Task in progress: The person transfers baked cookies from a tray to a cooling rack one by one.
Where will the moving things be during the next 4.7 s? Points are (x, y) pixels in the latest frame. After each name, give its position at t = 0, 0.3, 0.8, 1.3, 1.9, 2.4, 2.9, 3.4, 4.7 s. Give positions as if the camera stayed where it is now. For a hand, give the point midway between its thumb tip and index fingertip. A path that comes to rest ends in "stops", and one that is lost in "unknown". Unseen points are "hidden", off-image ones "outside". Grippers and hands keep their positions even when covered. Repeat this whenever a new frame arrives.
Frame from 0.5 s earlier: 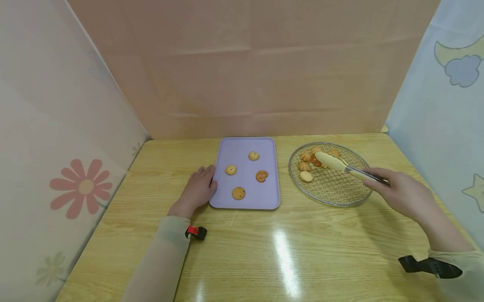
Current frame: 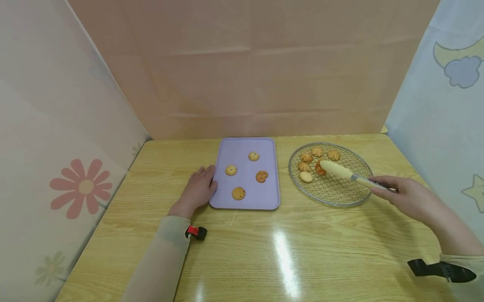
yellow-tipped metal tongs: (355, 178) (355, 181) (356, 183) (357, 178) (333, 170) (298, 177) (275, 189) (265, 191) (270, 185)
golden round cookie with dark specks: (238, 193) (238, 193) (238, 193) (238, 193) (238, 193) (238, 193) (238, 193) (238, 193) (245, 183)
right hand: (379, 184) (378, 187) (378, 189) (383, 184) (352, 178) (317, 184) (294, 192) (283, 193) (290, 190)

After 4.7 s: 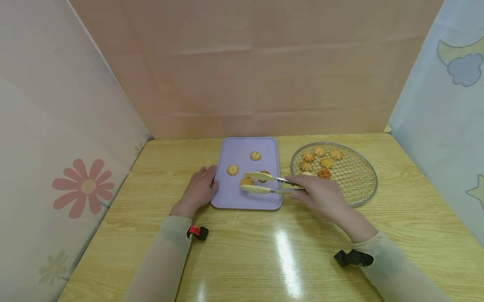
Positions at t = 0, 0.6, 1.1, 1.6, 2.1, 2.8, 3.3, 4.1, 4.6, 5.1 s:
yellow-tipped metal tongs: (272, 185) (308, 170) (342, 167) (370, 166) (379, 169) (378, 173) (369, 167) (312, 167) (291, 177) (287, 179)
golden round cookie with dark specks: (247, 183) (280, 163) (311, 154) (341, 152) (351, 157) (352, 162) stops
right hand: (292, 190) (328, 179) (363, 176) (394, 175) (403, 181) (403, 186) (391, 179) (331, 176) (310, 183) (305, 185)

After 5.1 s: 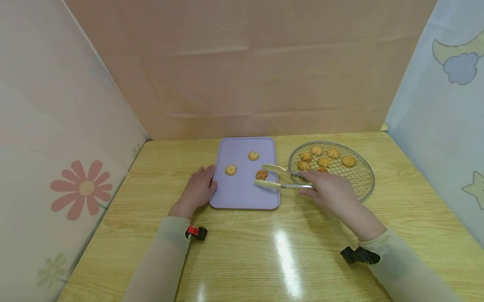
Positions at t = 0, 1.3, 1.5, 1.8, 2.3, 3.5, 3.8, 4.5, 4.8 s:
yellow-tipped metal tongs: (285, 179) (312, 168) (324, 166) (338, 166) (353, 167) (369, 179) (369, 181) (369, 179) (355, 168)
brown pretzel-shaped cookie: (262, 175) (285, 160) (297, 157) (310, 155) (323, 155) (340, 167) (340, 169) stops
right hand: (304, 184) (331, 178) (345, 176) (361, 176) (375, 178) (395, 190) (394, 192) (395, 190) (378, 180)

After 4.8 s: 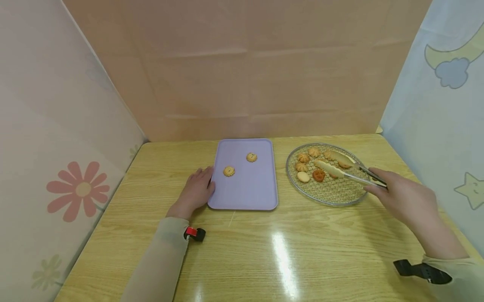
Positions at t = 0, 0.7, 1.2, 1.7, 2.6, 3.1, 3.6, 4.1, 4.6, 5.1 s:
yellow-tipped metal tongs: (352, 169) (297, 164) (277, 161) (272, 159) (270, 159) (276, 157) (297, 162) (327, 173) (344, 188) (349, 195)
pale ring-shaped butter cookie: (252, 157) (252, 157) (252, 157) (252, 157) (252, 155) (256, 152) (274, 156) (299, 165) (313, 177) (316, 185)
right hand: (374, 181) (315, 172) (293, 166) (287, 165) (286, 164) (292, 163) (316, 170) (346, 182) (366, 196) (371, 204)

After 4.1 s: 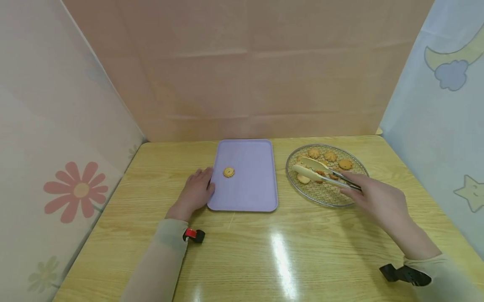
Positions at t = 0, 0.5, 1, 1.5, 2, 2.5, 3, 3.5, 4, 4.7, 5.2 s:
yellow-tipped metal tongs: (327, 174) (345, 190) (349, 197) (350, 198) (351, 197) (315, 181) (272, 176) (254, 174) (250, 174) (250, 173) (263, 169)
pale ring-shaped butter cookie: (299, 166) (314, 179) (317, 187) stops
pale ring-shaped butter cookie: (228, 172) (228, 172) (228, 172) (228, 172) (228, 172) (228, 172) (228, 172) (228, 172) (228, 172) (229, 170) (239, 164)
right hand: (347, 184) (367, 199) (372, 206) (374, 207) (375, 205) (336, 190) (289, 183) (270, 179) (266, 179) (266, 179) (280, 177)

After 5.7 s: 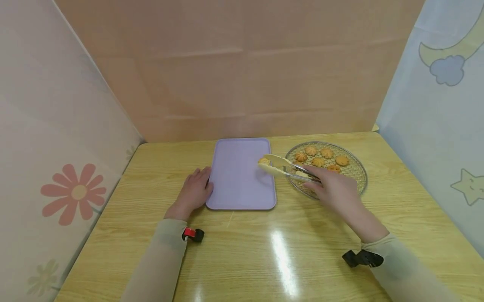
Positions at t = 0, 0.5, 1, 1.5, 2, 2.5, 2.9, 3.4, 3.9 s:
yellow-tipped metal tongs: (290, 169) (319, 171) (339, 175) (358, 184) (364, 187) (366, 186) (365, 175) (373, 161) hidden
pale ring-shaped butter cookie: (264, 161) (291, 160) (310, 165) (323, 175) (330, 180) stops
right hand: (309, 177) (339, 180) (361, 186) (382, 192) (391, 197) (393, 195) (391, 184) (395, 170) unknown

